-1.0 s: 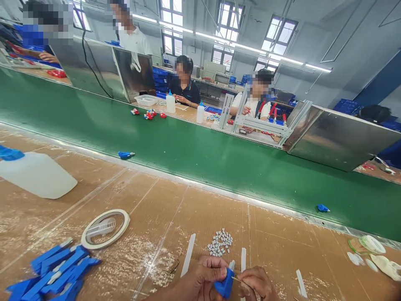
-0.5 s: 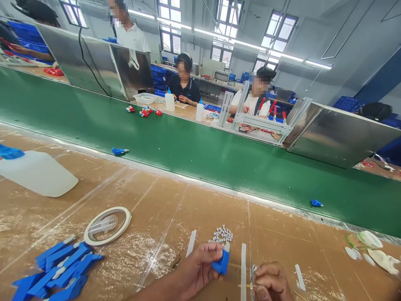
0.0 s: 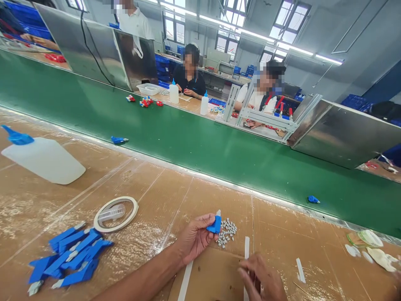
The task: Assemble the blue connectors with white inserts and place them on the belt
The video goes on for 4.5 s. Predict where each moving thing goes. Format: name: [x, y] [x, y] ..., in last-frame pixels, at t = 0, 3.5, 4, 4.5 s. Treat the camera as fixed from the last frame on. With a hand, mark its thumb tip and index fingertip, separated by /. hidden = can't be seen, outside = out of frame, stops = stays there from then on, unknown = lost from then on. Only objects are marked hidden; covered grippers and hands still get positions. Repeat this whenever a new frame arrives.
blue connector with white tip: [215, 224] [229, 251] [229, 253] [230, 255]
left hand: [218, 219]/[215, 224] [229, 245]/[230, 251] [228, 247]/[228, 251] [230, 250]/[229, 256]

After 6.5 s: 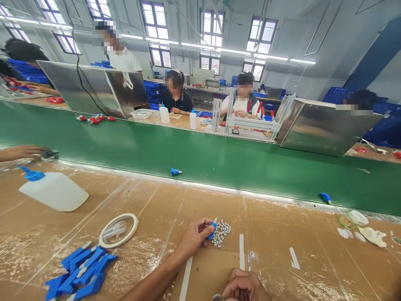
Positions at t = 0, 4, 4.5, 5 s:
blue connector with white tip: [211, 230] [206, 240] [195, 226] [198, 229]
left hand: [217, 225]/[216, 229] [212, 240]/[210, 244] [203, 223]/[200, 226] [207, 226]/[203, 234]

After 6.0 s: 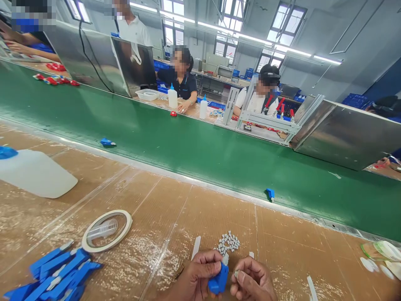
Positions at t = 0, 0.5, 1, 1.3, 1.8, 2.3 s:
blue connector with white tip: [219, 278] [221, 281] [218, 268] [210, 250] [209, 244] [210, 249]
blue connector with white tip: [270, 194] [270, 194] [270, 194] [270, 194] [246, 185] [267, 271]
left hand: [222, 262]/[221, 271] [225, 265]/[225, 273] [218, 252]/[217, 262] [212, 237]/[210, 248] [209, 233]/[210, 243] [212, 238]/[210, 250]

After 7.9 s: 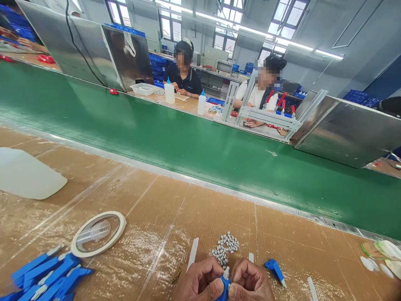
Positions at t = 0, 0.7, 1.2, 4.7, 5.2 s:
blue connector with white tip: [224, 287] [220, 171] [146, 156] stops
blue connector with white tip: [274, 269] [274, 269] [275, 276] [227, 283] [224, 281]
left hand: [221, 284]/[219, 290] [215, 169]/[211, 174] outside/[296, 293] [233, 274]/[225, 280] [230, 273]/[226, 282]
right hand: [231, 290]/[235, 287] [303, 261]/[296, 264] [305, 264]/[296, 266] unknown

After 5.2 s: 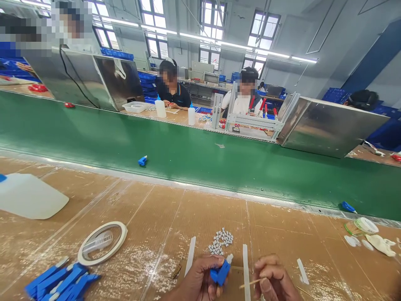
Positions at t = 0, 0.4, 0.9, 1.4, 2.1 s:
blue connector with white tip: [222, 272] [209, 247] [206, 238] [210, 244] [220, 264]
left hand: [224, 261]/[221, 270] [211, 237]/[212, 243] [207, 228]/[206, 234] [211, 233]/[211, 240] [224, 251]/[222, 265]

